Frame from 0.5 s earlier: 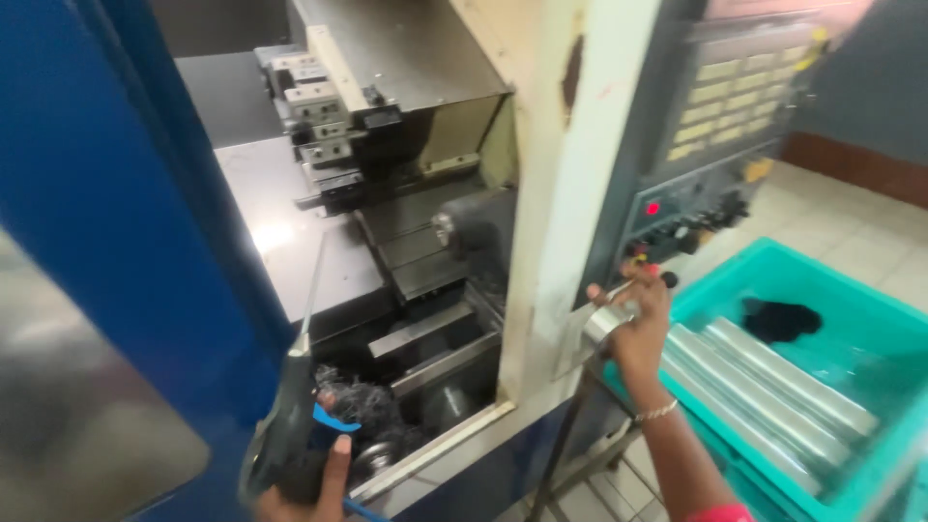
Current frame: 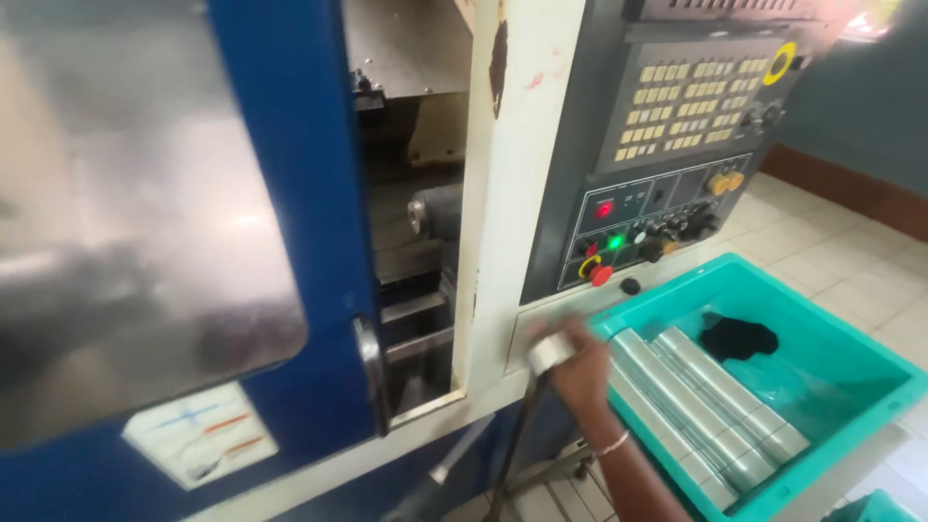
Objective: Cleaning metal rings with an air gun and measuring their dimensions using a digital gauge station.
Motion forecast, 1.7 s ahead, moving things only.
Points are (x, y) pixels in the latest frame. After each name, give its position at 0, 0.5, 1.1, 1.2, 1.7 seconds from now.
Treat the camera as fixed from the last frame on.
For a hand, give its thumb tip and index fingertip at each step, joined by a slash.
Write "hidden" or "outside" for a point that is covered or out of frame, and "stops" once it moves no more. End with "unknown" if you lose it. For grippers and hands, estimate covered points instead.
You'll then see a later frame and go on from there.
black air gun with long nozzle: (319, 491) outside outside outside outside
shiny metal ring: (550, 352) (456, 437) (469, 456) (473, 457) (476, 443)
right hand: (546, 341)/(551, 332) (454, 432)/(457, 416) (467, 451)/(459, 435) (468, 447)/(462, 432) (473, 437)/(469, 424)

